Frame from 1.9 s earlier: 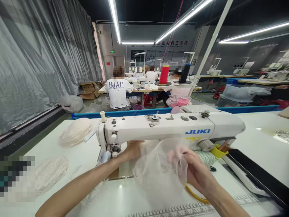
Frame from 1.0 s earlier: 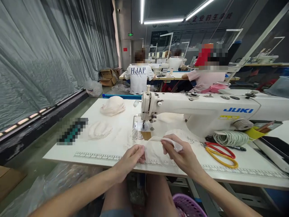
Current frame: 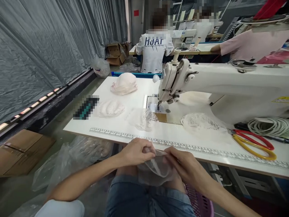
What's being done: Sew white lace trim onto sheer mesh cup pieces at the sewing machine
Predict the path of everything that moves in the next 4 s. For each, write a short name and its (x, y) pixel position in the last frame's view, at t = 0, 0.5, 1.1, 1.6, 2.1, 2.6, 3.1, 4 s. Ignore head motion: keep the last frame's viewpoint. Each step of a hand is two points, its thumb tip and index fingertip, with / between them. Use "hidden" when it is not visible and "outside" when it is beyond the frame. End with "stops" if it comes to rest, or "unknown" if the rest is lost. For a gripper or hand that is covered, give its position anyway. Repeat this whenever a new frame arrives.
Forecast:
sheer mesh cup piece: (156, 168) (153, 160) (144, 122) (160, 127) (160, 126) (159, 127) (159, 126) (158, 119)
white lace trim piece: (143, 119) (143, 119) (143, 119) (157, 123) (157, 123) (156, 125) (156, 123) (157, 117)
left hand: (155, 155)/(155, 158) (152, 151)/(151, 154) (147, 111)/(145, 111) (163, 115)/(159, 115) (158, 112)/(157, 114) (159, 113)/(157, 113) (158, 112)/(157, 113) (155, 109)/(158, 112)
right hand: (166, 155)/(164, 161) (163, 154)/(167, 161) (158, 119)/(156, 114) (170, 117)/(170, 118) (171, 114)/(165, 114) (171, 117)/(162, 117) (169, 114)/(164, 114) (166, 114)/(162, 112)

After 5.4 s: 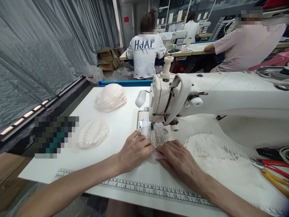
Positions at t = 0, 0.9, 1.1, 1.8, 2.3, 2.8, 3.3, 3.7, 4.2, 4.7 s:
sheer mesh cup piece: (156, 143) (152, 144) (152, 144) (152, 139) (148, 127) (146, 122) (144, 123) (144, 120) (142, 119) (133, 161)
white lace trim piece: (157, 136) (152, 139) (152, 139) (152, 135) (146, 123) (145, 120) (143, 121) (143, 119) (142, 118) (135, 161)
left hand: (150, 145)/(150, 149) (149, 155)/(151, 160) (149, 156)/(152, 161) (152, 158)/(155, 159) (152, 138)/(152, 137) (150, 134)/(151, 134) (149, 137)/(151, 140) (149, 136)/(150, 138) (150, 140)/(144, 135) (145, 144)/(144, 132)
right hand: (160, 153)/(158, 153) (162, 160)/(156, 164) (161, 163)/(156, 166) (158, 174)/(158, 163) (156, 145)/(155, 131) (157, 147)/(155, 134) (159, 149)/(157, 142) (160, 144)/(158, 137) (163, 138)/(159, 135) (150, 153)/(152, 144)

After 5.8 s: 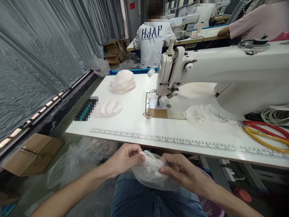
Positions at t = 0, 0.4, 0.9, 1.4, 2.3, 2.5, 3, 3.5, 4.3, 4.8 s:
sheer mesh cup piece: (151, 171) (155, 180) (156, 181) (154, 184) (161, 189) (155, 183) (156, 181) (168, 198) (152, 150) (148, 118)
white lace trim piece: (152, 166) (156, 176) (157, 178) (155, 181) (160, 186) (156, 180) (156, 178) (166, 193) (153, 147) (149, 116)
left hand: (148, 155)/(141, 161) (152, 174)/(149, 172) (156, 182)/(156, 176) (159, 185)/(158, 182) (157, 178)/(153, 179) (158, 177)/(154, 177) (160, 182)/(157, 178) (165, 189)/(164, 186) (155, 135)/(152, 137) (154, 102)/(157, 104)
right hand: (158, 167)/(165, 175) (164, 185)/(168, 193) (165, 184)/(168, 191) (162, 185)/(167, 193) (174, 201)/(172, 196) (165, 190)/(165, 188) (162, 181)/(164, 186) (170, 177)/(162, 171) (170, 152)/(161, 153) (165, 110)/(160, 116)

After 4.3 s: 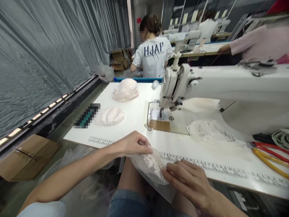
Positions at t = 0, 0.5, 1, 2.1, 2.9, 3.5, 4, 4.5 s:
sheer mesh cup piece: (153, 169) (149, 130) (152, 128) (148, 113) (148, 111) (154, 144) (154, 156) (164, 208)
white lace trim piece: (154, 166) (151, 128) (156, 124) (154, 110) (154, 107) (151, 145) (151, 155) (164, 201)
left hand: (156, 151)/(153, 152) (156, 113)/(158, 115) (155, 117)/(157, 121) (158, 117)/(159, 122) (156, 117)/(158, 120) (152, 134)/(158, 137) (159, 141)/(153, 139) (167, 208)/(162, 198)
right hand: (172, 174)/(163, 174) (167, 124)/(161, 129) (168, 121)/(163, 126) (167, 120)/(163, 121) (167, 120)/(163, 119) (160, 130)/(161, 124) (164, 137)/(165, 140) (173, 196)/(175, 202)

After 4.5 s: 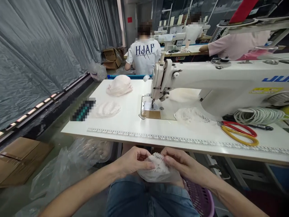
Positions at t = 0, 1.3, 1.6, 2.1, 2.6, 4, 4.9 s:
left hand: (159, 167)/(156, 165) (157, 169)/(154, 170) (156, 168)/(154, 170) (158, 172)/(156, 170) (157, 169)/(155, 171) (155, 164)/(153, 169) (156, 167)/(153, 171)
right hand: (163, 158)/(165, 165) (161, 175)/(163, 178) (163, 176)/(165, 180) (158, 170)/(162, 175) (157, 168)/(156, 166) (157, 169)/(155, 163) (156, 169)/(159, 175)

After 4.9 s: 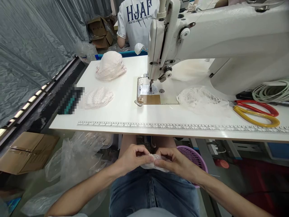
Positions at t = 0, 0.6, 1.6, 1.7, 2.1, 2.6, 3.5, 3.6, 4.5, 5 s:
sheer mesh cup piece: (154, 163) (146, 156) (143, 108) (143, 107) (145, 105) (138, 94) (135, 90) (135, 90) (134, 86) (128, 101)
white lace trim piece: (155, 160) (147, 152) (145, 102) (146, 102) (149, 102) (144, 95) (143, 87) (143, 86) (142, 83) (133, 99)
left hand: (154, 159)/(151, 162) (148, 146)/(146, 148) (152, 92)/(150, 94) (151, 92)/(150, 92) (149, 92)/(150, 95) (141, 92)/(147, 92) (144, 95)/(146, 99) (144, 94)/(146, 99) (145, 91)/(143, 93) (132, 114)/(132, 111)
right hand: (154, 161)/(158, 166) (148, 149)/(158, 154) (160, 96)/(152, 98) (160, 95)/(152, 97) (160, 95)/(150, 97) (152, 102)/(149, 94) (154, 100)/(152, 99) (154, 100)/(152, 98) (155, 98)/(151, 95) (138, 135)/(134, 112)

